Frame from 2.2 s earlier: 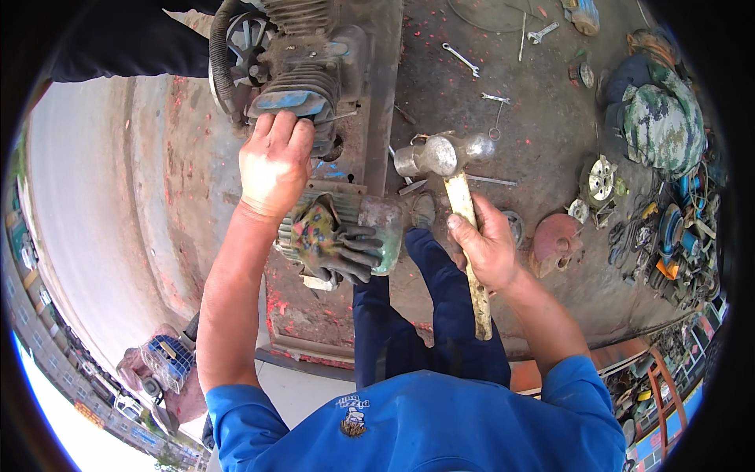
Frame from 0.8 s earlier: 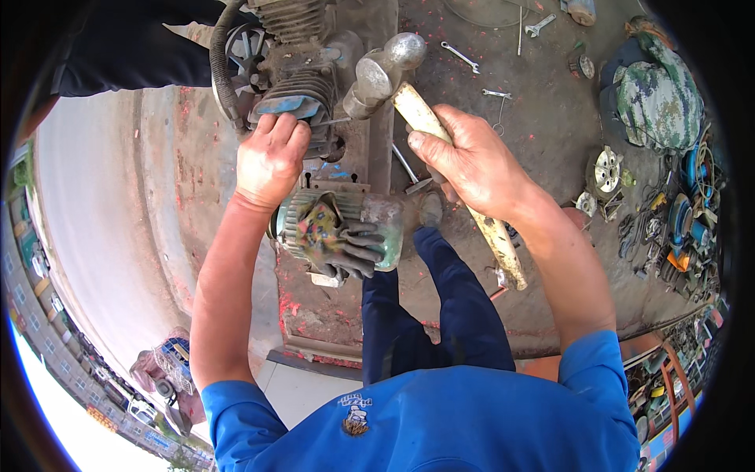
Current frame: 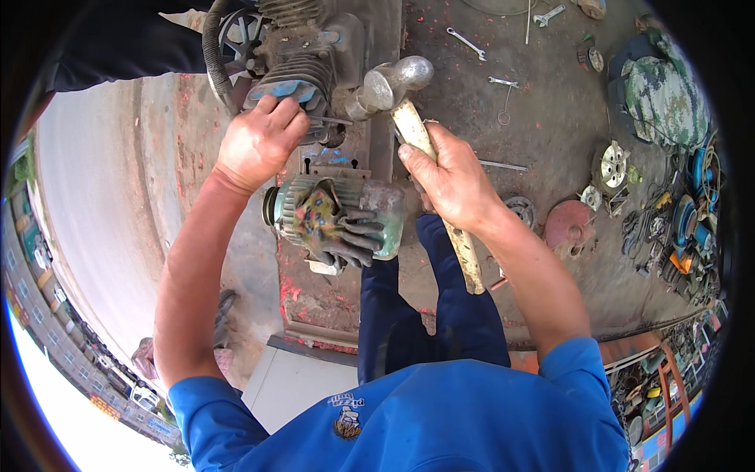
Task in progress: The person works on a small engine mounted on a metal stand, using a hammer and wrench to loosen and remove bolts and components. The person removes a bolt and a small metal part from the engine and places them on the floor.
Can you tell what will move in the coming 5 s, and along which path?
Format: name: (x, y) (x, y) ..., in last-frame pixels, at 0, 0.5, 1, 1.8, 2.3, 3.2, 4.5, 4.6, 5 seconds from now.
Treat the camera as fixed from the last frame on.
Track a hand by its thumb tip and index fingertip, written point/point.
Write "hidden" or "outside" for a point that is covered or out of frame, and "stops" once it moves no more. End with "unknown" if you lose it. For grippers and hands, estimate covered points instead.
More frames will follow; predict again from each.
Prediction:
ball-peen hammer with pale yellow handle: (419, 144) (408, 157) (401, 158) (508, 224) (455, 131) (486, 118) (384, 87) (338, 71) (189, 32)
L-shaped hex key: (328, 120) (328, 129) (326, 130) hidden hidden (251, 106) (253, 89) (253, 87) (257, 85)
left hand: (291, 131)/(294, 128) (288, 132)/(291, 128) (289, 132)/(290, 126) (321, 120)/(317, 115) (325, 133)/(318, 131) (267, 115)/(265, 121) (270, 109)/(263, 117) stops
right hand: (401, 153)/(417, 162) (393, 164)/(405, 167) (390, 164)/(401, 166) (496, 225)/(499, 228) (446, 141)/(457, 147) (476, 129)/(485, 131) (373, 113)/(390, 96) (324, 97)/(341, 70) (173, 56)/(201, 33)

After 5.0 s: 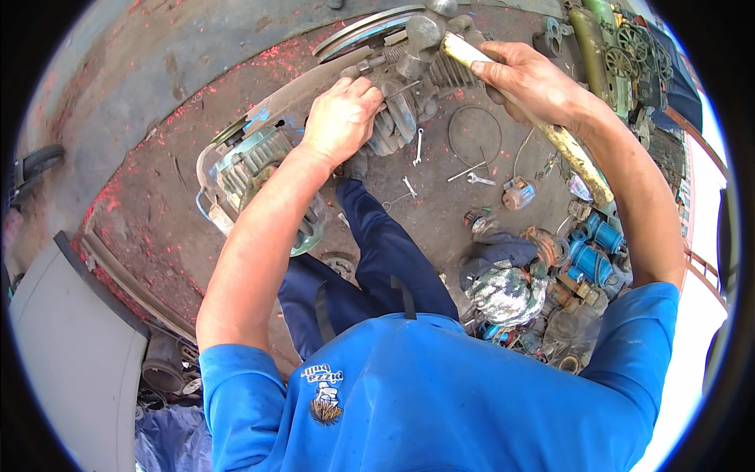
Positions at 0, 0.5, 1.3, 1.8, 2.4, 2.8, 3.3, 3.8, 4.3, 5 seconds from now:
ball-peen hammer with pale yellow handle: (490, 70) (515, 63) (498, 170) (475, 153) (393, 132) (505, 133) (473, 164) (460, 180) (449, 188) (451, 210)
L-shaped hex key: (400, 91) (400, 99) (398, 110) (400, 112) (403, 115) (404, 117) (382, 115) (378, 122) (376, 122) (372, 117)
left hand: (374, 108)/(371, 105) (364, 112)/(366, 108) (387, 119)/(370, 116) (423, 118)/(431, 122) (402, 115)/(417, 107) (385, 112)/(392, 123) (371, 97)/(372, 111) (368, 98)/(365, 111) (369, 99)/(365, 111) (380, 119)/(381, 130)
right hand: (479, 66)/(472, 59) (499, 68)/(486, 59) (496, 170)/(488, 160) (471, 167)/(459, 119) (433, 144)/(400, 110) (496, 141)/(491, 116) (476, 169)/(466, 150) (461, 185)/(457, 164) (448, 196)/(446, 174) (452, 214)/(447, 199)

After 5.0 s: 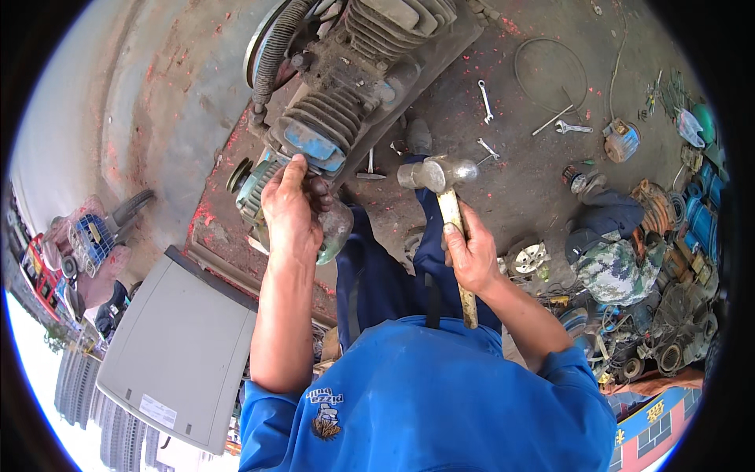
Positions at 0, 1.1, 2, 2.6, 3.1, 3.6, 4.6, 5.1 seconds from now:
ball-peen hammer with pale yellow handle: (451, 218) (474, 209) (479, 209) (502, 187) (498, 224) (479, 242) (375, 229) (322, 207)
L-shaped hex key: (287, 159) (268, 200) (269, 195) (266, 199) (281, 165) (285, 154) (289, 174) (282, 173)
left hand: (297, 156)/(306, 164) (278, 204)/(290, 208) (280, 199)/(282, 194) (274, 204)/(274, 200) (284, 174)/(284, 168) (288, 164)/(288, 161) (282, 163)/(278, 154) (282, 160)/(274, 157)
right hand: (447, 226)/(450, 201) (468, 186)/(467, 174) (473, 187)/(472, 173) (475, 189)/(474, 175) (436, 245)/(444, 226) (418, 260)/(427, 241) (338, 245)/(340, 240) (299, 226)/(301, 221)

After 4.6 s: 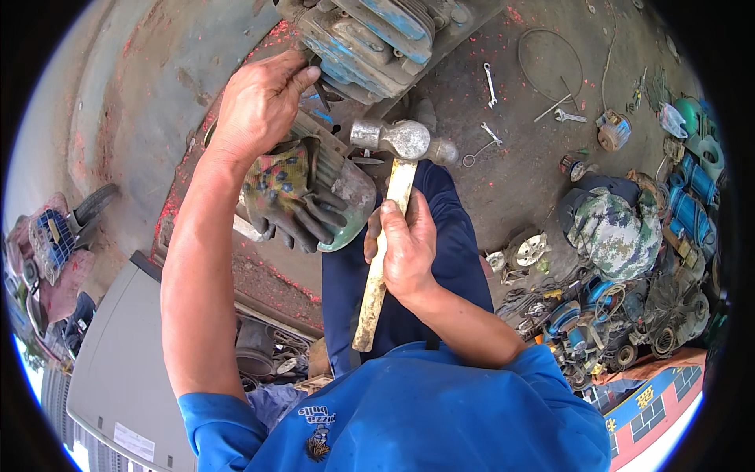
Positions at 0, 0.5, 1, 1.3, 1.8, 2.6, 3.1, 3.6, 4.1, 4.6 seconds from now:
ball-peen hammer with pale yellow handle: (395, 206) (328, 179) (326, 176) (348, 173) (445, 231) (463, 185) (461, 200) stops
L-shaped hex key: (321, 92) (309, 90) (310, 82) (302, 92) (288, 108) hidden hidden (471, 188) (464, 234) (482, 216)
left hand: (315, 70)/(307, 63) (315, 68)/(300, 67) (311, 70)/(307, 60) (311, 71)/(299, 68) (298, 111)/(298, 103) outside (411, 117)/(412, 92) (473, 193)/(470, 184) (468, 235)/(461, 232) (487, 216)/(483, 214)
right hand: (386, 203)/(385, 198) (325, 174)/(326, 169) (318, 164)/(316, 170) (335, 166)/(332, 175) (443, 242)/(446, 240) (491, 205)/(489, 202) (463, 272)/(464, 269) (531, 247)/(532, 244) (568, 122)/(568, 118) (556, 130)/(551, 122)

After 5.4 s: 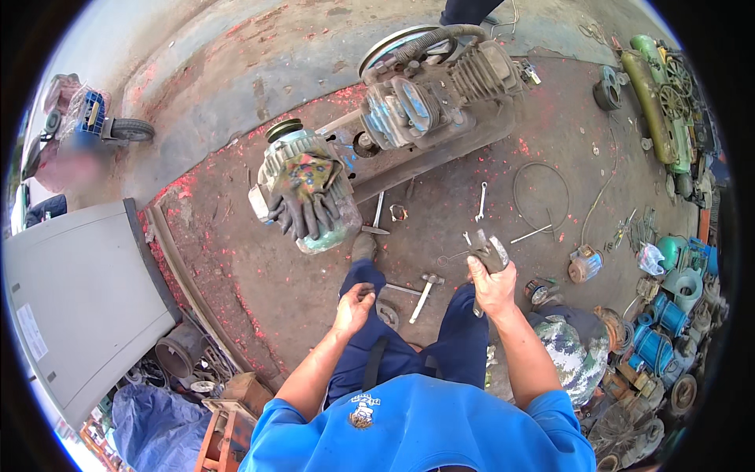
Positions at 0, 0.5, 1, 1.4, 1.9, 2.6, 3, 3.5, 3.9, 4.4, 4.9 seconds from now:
large silver adjustable wrench: (487, 271) (295, 289) (199, 212) (157, 133) (195, 119) (307, 70) (314, 44) (347, 37) (316, 56) (367, 33) (314, 55)
left hand: (372, 294)/(371, 286) (204, 356)/(204, 349) (161, 309)/(167, 310) (135, 246)/(138, 247) (147, 33)/(154, 32) outside (459, 72)/(472, 80) (452, 82)/(466, 85) (451, 80)/(462, 81) (460, 81)/(467, 80) (432, 71)/(442, 61)
right hand: (470, 256)/(474, 255) (300, 291)/(314, 274) (204, 220)/(224, 211) (168, 127)/(188, 126) (247, 103)/(251, 111) (366, 74)/(349, 79) (362, 64)/(348, 71) (370, 47)/(362, 59) (360, 61)/(346, 64) (390, 41)/(381, 51) (352, 60)/(342, 66)

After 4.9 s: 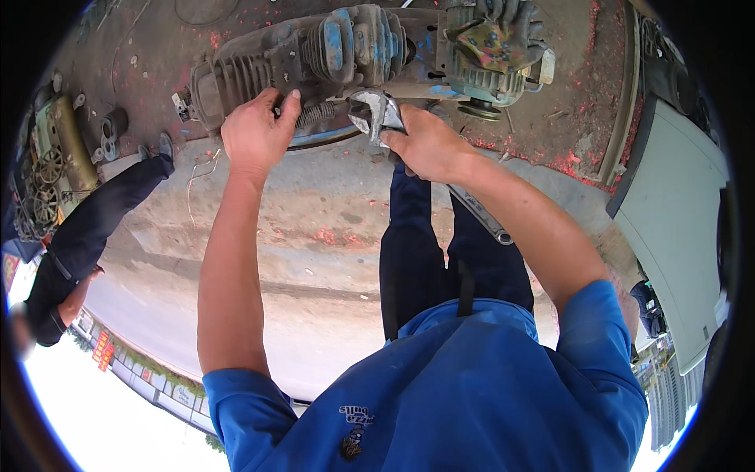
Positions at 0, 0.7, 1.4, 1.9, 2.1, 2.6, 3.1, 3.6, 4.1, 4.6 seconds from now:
large silver adjustable wrench: (426, 163) (382, 172) (430, 167) (371, 161) (374, 176) (377, 167) (424, 173) (381, 174) (371, 148) (424, 180)
left hand: (294, 95)/(277, 109) (296, 86)/(273, 104) (270, 83)/(261, 106) (273, 87)/(263, 110) (273, 90)/(264, 111) (272, 89)/(263, 111) (268, 86)/(264, 102) (267, 88)/(261, 109) (265, 90)/(261, 106) (275, 97)/(263, 111)
right hand: (385, 136)/(398, 136) (357, 142)/(375, 136) (382, 134)/(404, 137) (352, 142)/(370, 131) (356, 158)/(371, 152) (357, 142)/(372, 138) (385, 136)/(402, 140) (366, 150)/(381, 146) (356, 143)/(374, 131) (387, 148)/(402, 136)

